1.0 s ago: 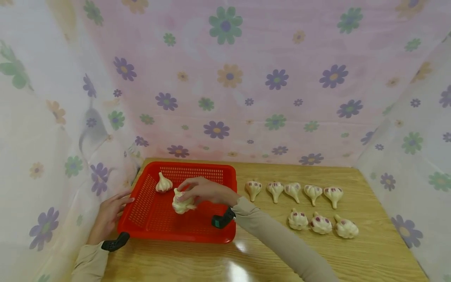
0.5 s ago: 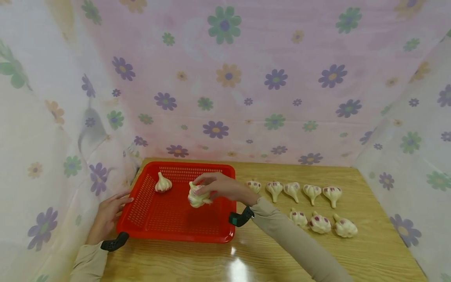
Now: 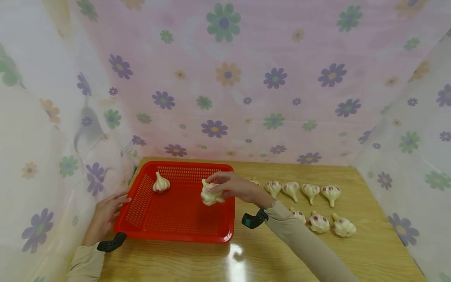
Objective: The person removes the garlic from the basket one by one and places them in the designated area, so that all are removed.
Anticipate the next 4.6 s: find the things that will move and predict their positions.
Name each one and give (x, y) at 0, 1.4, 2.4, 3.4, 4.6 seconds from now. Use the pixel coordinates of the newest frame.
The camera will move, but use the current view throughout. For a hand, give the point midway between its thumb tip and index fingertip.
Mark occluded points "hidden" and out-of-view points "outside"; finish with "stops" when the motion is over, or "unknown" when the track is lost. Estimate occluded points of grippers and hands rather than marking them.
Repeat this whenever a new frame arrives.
white garlic bulb: (211, 193) (244, 198) (260, 205) (269, 214) (270, 221)
right hand: (212, 188) (248, 190) (265, 198) (271, 207) (269, 216)

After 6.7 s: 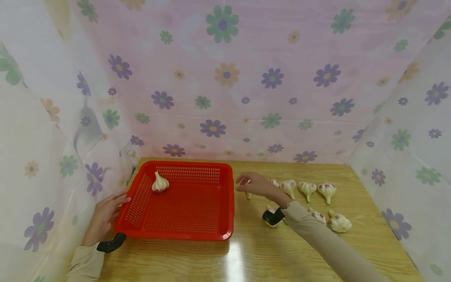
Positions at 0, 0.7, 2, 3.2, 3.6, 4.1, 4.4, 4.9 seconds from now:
white garlic bulb: (160, 184) (160, 184) (159, 184) (149, 201) (149, 197) (151, 201) (153, 204) (165, 201)
right hand: (240, 187) (206, 183) (163, 182) (154, 202) (152, 198) (154, 201) (156, 202) (168, 199)

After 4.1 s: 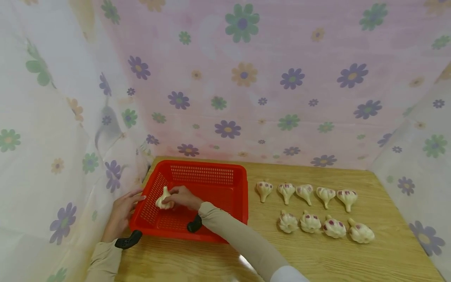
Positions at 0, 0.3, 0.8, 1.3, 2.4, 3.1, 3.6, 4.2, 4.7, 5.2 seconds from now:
white garlic bulb: (164, 201) (166, 204) (178, 202) (192, 196) (222, 194) (234, 195) (240, 196) (247, 197) (254, 199) (259, 198)
right hand: (167, 200) (169, 202) (181, 200) (196, 195) (226, 192) (239, 191) (244, 194) (251, 194) (260, 196) (269, 199)

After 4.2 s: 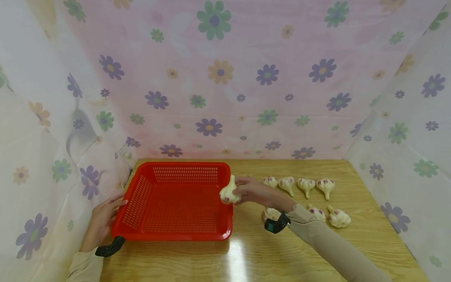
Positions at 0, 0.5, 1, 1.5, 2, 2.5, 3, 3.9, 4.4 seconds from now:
white garlic bulb: (230, 193) (237, 194) (243, 193) (245, 206) (243, 209) (246, 209) (248, 212) (250, 217) (253, 215)
right hand: (234, 190) (243, 191) (252, 193) (249, 204) (248, 208) (249, 207) (252, 203) (250, 214) (253, 209)

